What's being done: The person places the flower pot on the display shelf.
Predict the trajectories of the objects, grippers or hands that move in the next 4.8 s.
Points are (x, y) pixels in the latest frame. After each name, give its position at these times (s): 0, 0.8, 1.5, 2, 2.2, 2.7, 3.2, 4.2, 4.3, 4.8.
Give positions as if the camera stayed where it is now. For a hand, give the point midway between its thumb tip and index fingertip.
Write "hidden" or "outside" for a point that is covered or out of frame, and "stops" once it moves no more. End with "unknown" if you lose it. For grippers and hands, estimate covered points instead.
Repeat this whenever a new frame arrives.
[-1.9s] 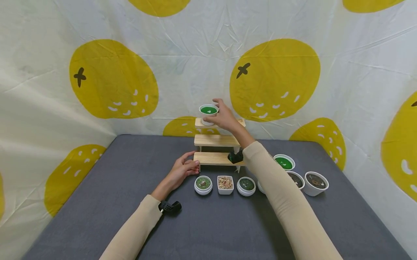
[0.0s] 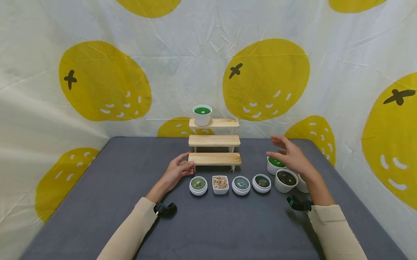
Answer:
white pot with green filling: (276, 165) (276, 165) (276, 165) (276, 163) (276, 163) (277, 162) (276, 159) (271, 151) (270, 151) (262, 148)
right hand: (274, 145) (276, 154) (276, 157) (276, 159) (276, 159) (277, 158) (277, 155) (273, 146) (272, 146) (264, 143)

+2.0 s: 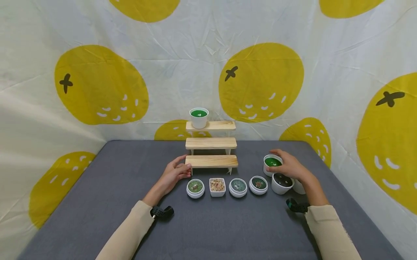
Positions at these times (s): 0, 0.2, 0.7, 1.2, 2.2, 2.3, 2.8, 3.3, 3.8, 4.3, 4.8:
white pot with green filling: (272, 165) (272, 165) (273, 164) (272, 160) (267, 153) (266, 153) (258, 150) (246, 143) (236, 137) (233, 133) (230, 126)
right hand: (273, 161) (273, 161) (273, 160) (273, 156) (269, 148) (268, 148) (261, 145) (247, 139) (237, 132) (234, 127) (232, 120)

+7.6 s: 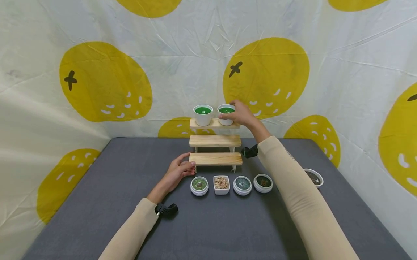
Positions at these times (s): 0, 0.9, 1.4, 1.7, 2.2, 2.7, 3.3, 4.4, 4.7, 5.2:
right hand: (229, 110) (232, 109) (235, 111) (237, 117) (252, 132) (278, 142) (301, 152) (310, 173) stops

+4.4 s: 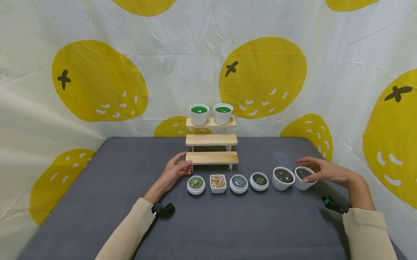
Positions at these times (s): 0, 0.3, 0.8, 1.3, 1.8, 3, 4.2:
white pot with brown soil: (304, 178) (305, 178) (304, 176) (304, 175) (304, 173) (305, 164) (301, 158)
right hand: (305, 171) (306, 175) (306, 173) (306, 174) (306, 171) (307, 161) (303, 155)

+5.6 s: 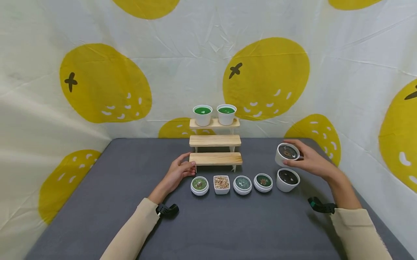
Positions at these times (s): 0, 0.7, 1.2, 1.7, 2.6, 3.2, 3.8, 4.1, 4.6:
white pot with brown soil: (287, 155) (265, 149) (250, 143) (232, 139) (207, 130) (198, 133) stops
right hand: (288, 152) (267, 146) (250, 140) (233, 136) (208, 130) (201, 132) stops

